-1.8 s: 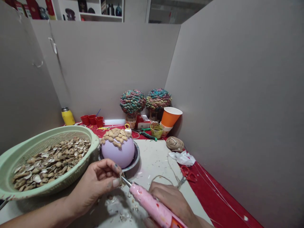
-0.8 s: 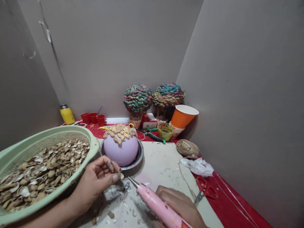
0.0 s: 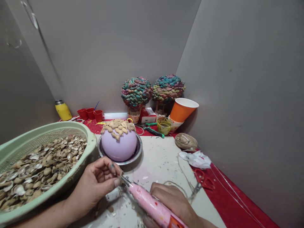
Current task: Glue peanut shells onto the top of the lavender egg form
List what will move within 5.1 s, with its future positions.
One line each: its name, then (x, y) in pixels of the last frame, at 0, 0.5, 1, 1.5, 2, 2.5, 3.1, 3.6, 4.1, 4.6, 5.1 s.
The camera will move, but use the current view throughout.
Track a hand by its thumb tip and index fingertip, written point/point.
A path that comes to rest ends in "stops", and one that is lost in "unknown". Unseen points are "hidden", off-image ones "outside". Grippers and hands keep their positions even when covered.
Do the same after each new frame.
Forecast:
left hand: (123, 180)/(116, 175) (122, 181)/(114, 176) (123, 180)/(116, 176) (122, 181)/(115, 174) (122, 179)/(114, 174) (120, 177)/(113, 172) (118, 176)/(111, 171) (118, 174)/(110, 170) (120, 176)/(112, 171) (121, 176)/(114, 172) (120, 174)/(112, 170)
right hand: (145, 209)/(157, 216) (143, 207)/(156, 216) (145, 204)/(159, 216) (144, 205)/(158, 216) (146, 204)/(159, 215) (145, 203)/(158, 214) stops

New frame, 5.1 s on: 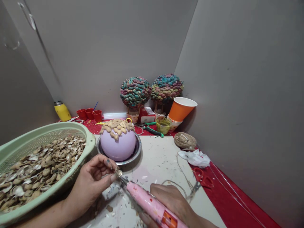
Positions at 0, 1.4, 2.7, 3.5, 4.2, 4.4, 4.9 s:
pink hot glue gun: (153, 206) (159, 169) (161, 174) (161, 174) (161, 174) (161, 174) hidden
peanut shell: (119, 173) (91, 188) hidden hidden hidden hidden hidden
lavender egg form with shells: (118, 140) (118, 140) (118, 140) (118, 140) (118, 144) (117, 145) (118, 147)
left hand: (118, 174)/(111, 170) (83, 188)/(77, 179) (111, 134)/(115, 139) (110, 133)/(115, 138) (115, 124)/(119, 119) (116, 124)/(120, 120) (117, 127)/(119, 124)
right hand: (143, 202)/(159, 218) (168, 177)/(170, 172) (123, 126)/(114, 123) (124, 127)/(114, 123) (125, 127)/(121, 125) (120, 137)/(118, 139) (120, 137)/(118, 141)

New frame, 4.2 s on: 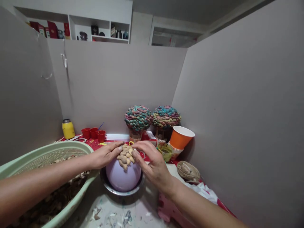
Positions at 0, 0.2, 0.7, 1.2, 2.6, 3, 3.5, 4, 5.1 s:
lavender egg form with shells: (123, 169) (123, 171) (123, 173) (122, 173) (124, 172) (123, 173) (125, 173) (125, 173) (124, 193)
left hand: (123, 148)/(126, 143) (124, 148)/(127, 144) (125, 151)/(126, 148) (124, 151)/(125, 146) (124, 151)/(123, 145) (123, 149)/(126, 146) (124, 150)/(128, 146) (124, 151)/(126, 146) outside
right hand: (134, 154)/(130, 150) (130, 164)/(127, 165) (129, 163)/(126, 167) (128, 165)/(126, 168) (132, 178)/(127, 158) (127, 184)/(124, 160) (132, 185)/(128, 157) (133, 185)/(127, 160) unknown

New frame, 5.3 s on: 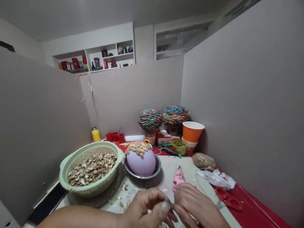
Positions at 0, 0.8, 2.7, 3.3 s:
lavender egg form with shells: (141, 159) (142, 158) (151, 161) (150, 164)
metal bowl: (143, 170) (144, 168) (150, 182) (150, 182)
left hand: (168, 206)/(175, 216) (144, 172)/(144, 183) (143, 167)/(139, 156) (137, 153)/(134, 142)

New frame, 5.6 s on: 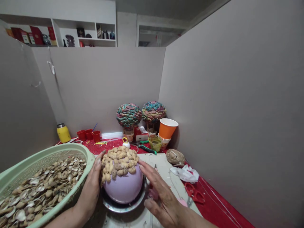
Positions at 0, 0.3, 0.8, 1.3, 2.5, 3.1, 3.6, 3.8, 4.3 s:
pink hot glue gun: (153, 192) (153, 192) (153, 192) (153, 192) (153, 192) (199, 200) (175, 174) (170, 171) (173, 174)
left hand: (98, 161)/(103, 153) (100, 161)/(104, 153) (109, 165)/(105, 154) (108, 164)/(106, 153) (107, 171)/(105, 157) (108, 170)/(105, 156) (104, 167)/(104, 156) (105, 167)/(105, 156) (105, 169)/(105, 158)
right hand: (146, 202)/(141, 168) (146, 197)/(143, 168) (146, 185)/(141, 164) (154, 186)/(148, 170) (164, 193)/(156, 185) (184, 200)/(176, 198) (163, 173)/(157, 181) (160, 170)/(154, 176) (166, 174)/(157, 174)

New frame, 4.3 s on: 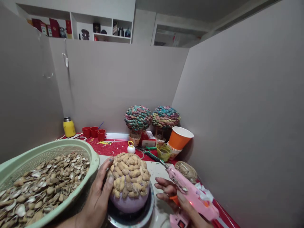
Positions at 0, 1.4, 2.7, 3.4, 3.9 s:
left hand: (110, 174)/(110, 160) (111, 176)/(112, 160) (116, 188)/(112, 163) (114, 182)/(111, 161) (110, 193)/(106, 165)
right hand: (180, 192)/(167, 188) (174, 190)/(160, 185) (181, 191)/(168, 185) (174, 189)/(162, 181) (174, 187)/(162, 182)

